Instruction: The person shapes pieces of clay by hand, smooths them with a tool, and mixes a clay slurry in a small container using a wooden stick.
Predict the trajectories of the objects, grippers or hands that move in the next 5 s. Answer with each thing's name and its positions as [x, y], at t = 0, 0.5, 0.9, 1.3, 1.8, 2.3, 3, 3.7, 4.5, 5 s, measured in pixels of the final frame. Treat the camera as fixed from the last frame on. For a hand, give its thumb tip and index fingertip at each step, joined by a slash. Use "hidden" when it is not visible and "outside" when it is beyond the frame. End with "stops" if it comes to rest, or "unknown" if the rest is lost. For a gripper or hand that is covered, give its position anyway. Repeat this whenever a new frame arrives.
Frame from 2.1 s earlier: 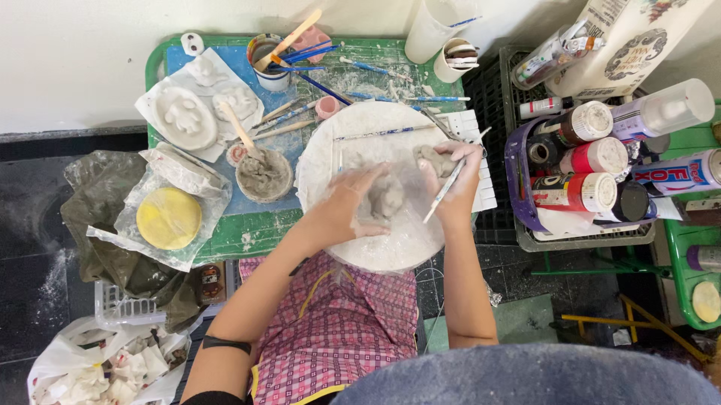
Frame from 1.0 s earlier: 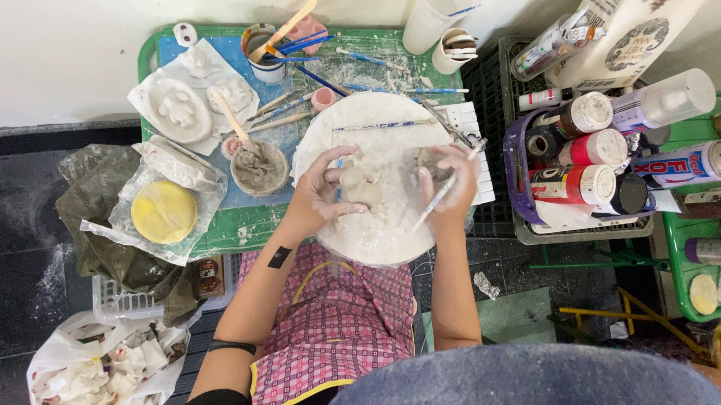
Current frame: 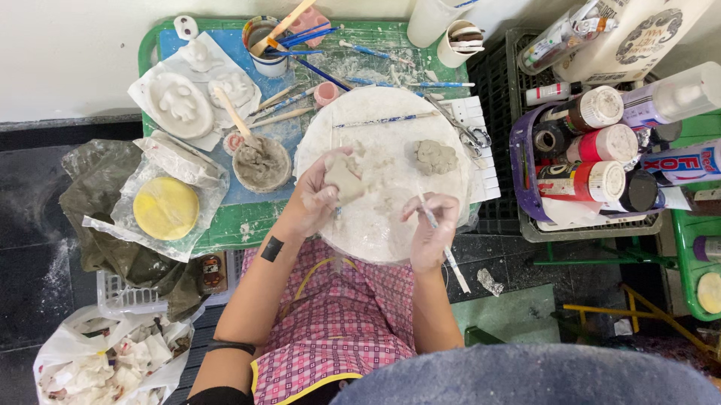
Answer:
small gray clay figurine: [344, 178] [330, 173] [313, 167] [315, 171] [314, 174] [316, 174] [298, 179] [218, 201] [230, 196] [294, 168]
rough lump of gray clay: [435, 156] [435, 156] [435, 156] [425, 156] [411, 156] [418, 165] [419, 159] stops
thin white clay-covered sculpting tool: [444, 245] [392, 216] [378, 219] stops
clay-smeared dark blue paintbrush: [386, 119] [386, 119] [386, 119] [378, 127] [380, 143] [384, 140] [373, 143] [477, 75] [303, 165] [411, 201]
left hand: [334, 191]/[349, 150] [318, 180]/[338, 146] [302, 177]/[317, 144] [301, 182]/[318, 147] [300, 186]/[318, 151] [299, 182]/[320, 151] [283, 197]/[299, 158] [209, 218]/[212, 174] [222, 212]/[227, 163] [281, 181]/[296, 147]
right hand: [443, 220]/[429, 207] [404, 199]/[399, 182] [370, 184]/[364, 164] [391, 137]/[382, 121] [391, 146]/[393, 133] [410, 169]/[416, 145] [381, 155]/[365, 141] [452, 58]/[455, 58] [298, 170]/[304, 166] [419, 197]/[419, 195]

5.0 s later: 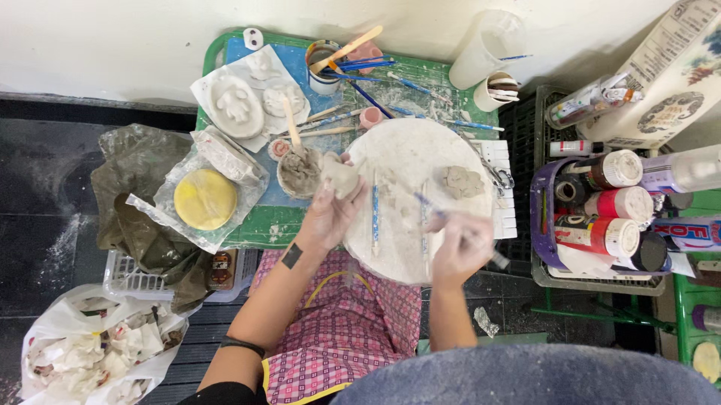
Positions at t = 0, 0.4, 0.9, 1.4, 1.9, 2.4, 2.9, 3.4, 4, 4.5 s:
small gray clay figurine: [339, 174] [357, 169] [355, 169] [357, 170] [356, 169] [357, 169] [357, 170] [358, 172] [359, 175] [362, 177]
clay-smeared dark blue paintbrush: [448, 220] [404, 246] [420, 252] [422, 238] [412, 244] [430, 244] [420, 240] [423, 220] [450, 214] [428, 217]
left hand: [329, 184]/[342, 156] [350, 178]/[359, 152] [348, 178]/[358, 153] [351, 179]/[358, 155] [350, 179]/[359, 155] [349, 179]/[359, 154] [350, 178]/[359, 154] [347, 180]/[361, 155] stops
right hand: [457, 218]/[457, 215] [416, 256]/[409, 241] [429, 253]/[418, 238] [433, 249]/[423, 237] [424, 255]/[411, 241] [438, 251]/[423, 235] [425, 250]/[412, 234] [436, 221]/[430, 220] [456, 212]/[447, 215] [443, 215]/[435, 215]

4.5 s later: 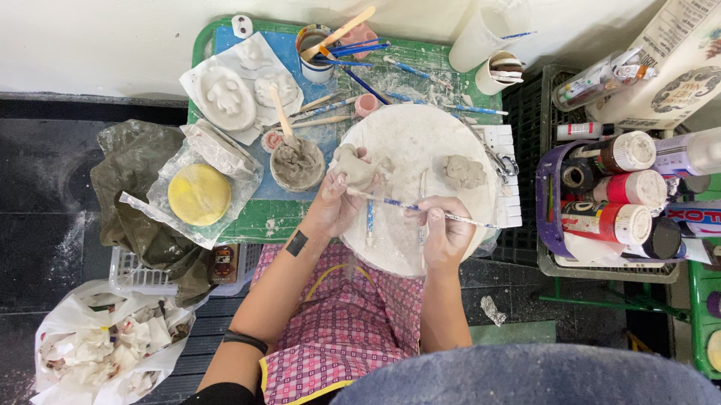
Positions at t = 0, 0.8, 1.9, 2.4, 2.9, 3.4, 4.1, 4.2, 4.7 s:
clay-smeared dark blue paintbrush: [422, 209] [430, 215] [443, 217] [435, 235] [432, 232] [415, 247] [415, 242] [408, 252] [412, 247]
right hand: [437, 207]/[430, 206] [446, 216]/[440, 211] [447, 218]/[443, 208] [431, 230]/[427, 224] [431, 230]/[426, 222] [417, 246]/[412, 238] [413, 244]/[405, 238] stops

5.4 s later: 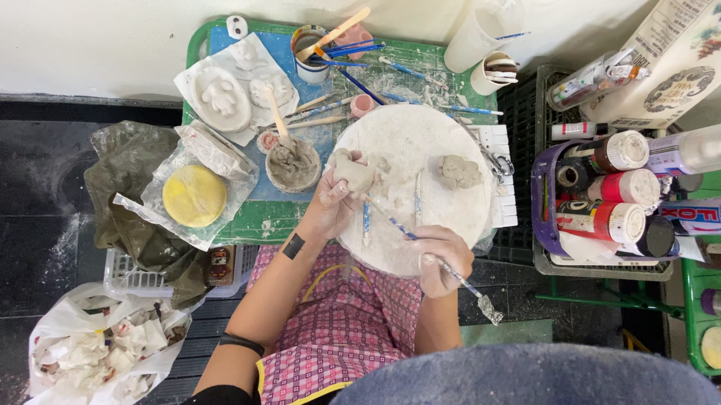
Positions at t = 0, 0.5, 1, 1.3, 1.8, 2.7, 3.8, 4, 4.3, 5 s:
small gray clay figurine: [353, 173] [352, 175] [353, 175] [353, 175] [353, 174] [415, 144] [410, 132] [410, 134] [397, 141] [397, 141]
rough lump of gray clay: [460, 172] [460, 172] [460, 172] [460, 172] [460, 172] [460, 172] [460, 172] [460, 172] [460, 172] [450, 153]
clay-smeared dark blue paintbrush: [424, 246] [428, 245] [437, 245] [444, 233] [437, 236] [479, 219] [480, 213] [479, 213] [484, 216] [467, 173]
light blue and white sculpting tool: [366, 211] [366, 211] [366, 211] [366, 211] [366, 211] [366, 211] [366, 211] [366, 211] [366, 211] [358, 191]
left hand: [345, 184]/[357, 154] [343, 184]/[357, 157] [344, 183]/[359, 157] [343, 181]/[359, 155] [342, 181]/[361, 154] [406, 160]/[420, 116] [403, 156]/[413, 109] [401, 160]/[409, 112] [394, 173]/[395, 101] [384, 235]/[374, 214]
right hand: [426, 249]/[418, 242] [430, 245]/[421, 240] [436, 242]/[427, 236] [450, 236]/[437, 229] [445, 235]/[434, 231] [491, 226]/[484, 217] [492, 220]/[482, 213] [491, 221]/[482, 212] [497, 223]/[486, 216] [439, 164]/[461, 157]

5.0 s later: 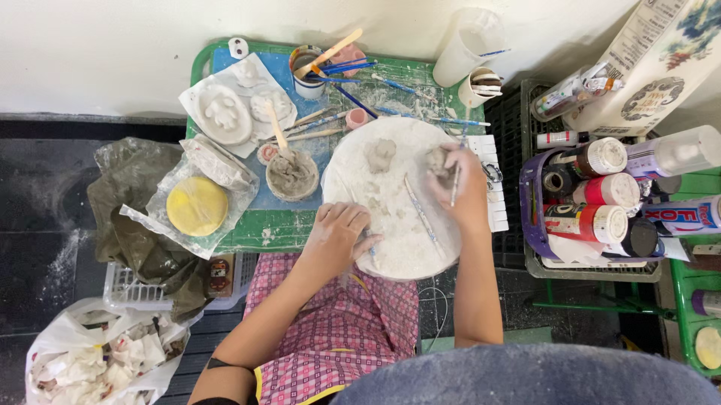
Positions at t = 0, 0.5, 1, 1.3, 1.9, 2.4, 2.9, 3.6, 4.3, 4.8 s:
rough lump of gray clay: [440, 163] [480, 218] [471, 228] [506, 253] [421, 222] [334, 236] [282, 223] [312, 244] [446, 237] [305, 230]
thin white clay-covered sculpting tool: [421, 214] [421, 214] [423, 210] [435, 207] [425, 165] stops
clay-smeared dark blue paintbrush: [456, 181] [502, 217] [496, 219] [544, 257] [437, 240] [514, 216] [469, 193] [452, 188] stops
left hand: [379, 242]/[369, 223] [372, 190]/[355, 181] [414, 234]/[426, 224] [425, 216]/[430, 211] [421, 213]/[439, 205] [332, 215]/[333, 238] [261, 206]/[285, 202] [323, 233]/[327, 237] [393, 276]/[400, 238] [287, 200]/[304, 213]
right hand: [430, 173]/[450, 166] [509, 216]/[491, 211] [487, 218]/[487, 221] [529, 266]/[522, 258] [412, 248]/[414, 245] [484, 233]/[475, 231] [462, 213]/[458, 215] [413, 250]/[414, 231] [487, 222]/[463, 241] [419, 244]/[413, 224]

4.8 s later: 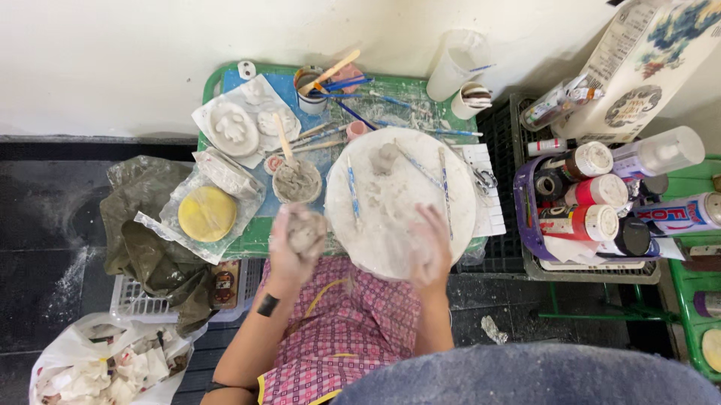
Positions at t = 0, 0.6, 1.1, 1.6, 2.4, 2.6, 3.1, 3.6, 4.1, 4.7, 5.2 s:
rough lump of gray clay: [305, 233] [307, 235] [313, 227] [362, 240] [429, 246] [359, 245] [325, 259] [460, 260] [468, 249] [479, 260] [453, 263]
left hand: [289, 204]/[304, 217] [291, 222]/[308, 224] [297, 222]/[314, 205] [375, 262]/[345, 208] [364, 264]/[360, 237] [333, 241]/[347, 215] [338, 251]/[335, 258] [325, 259]/[321, 233] [308, 218]/[266, 177] [309, 217]/[270, 156] [295, 214]/[257, 173]
right hand: [414, 243]/[408, 226] [381, 228]/[380, 202] [434, 237]/[432, 225] [416, 244]/[398, 213] [477, 242]/[442, 252] [366, 255]/[361, 238] [347, 255]/[334, 221] [497, 240]/[472, 267] [478, 246]/[484, 231] [475, 251]/[491, 251] [457, 251]/[464, 247]

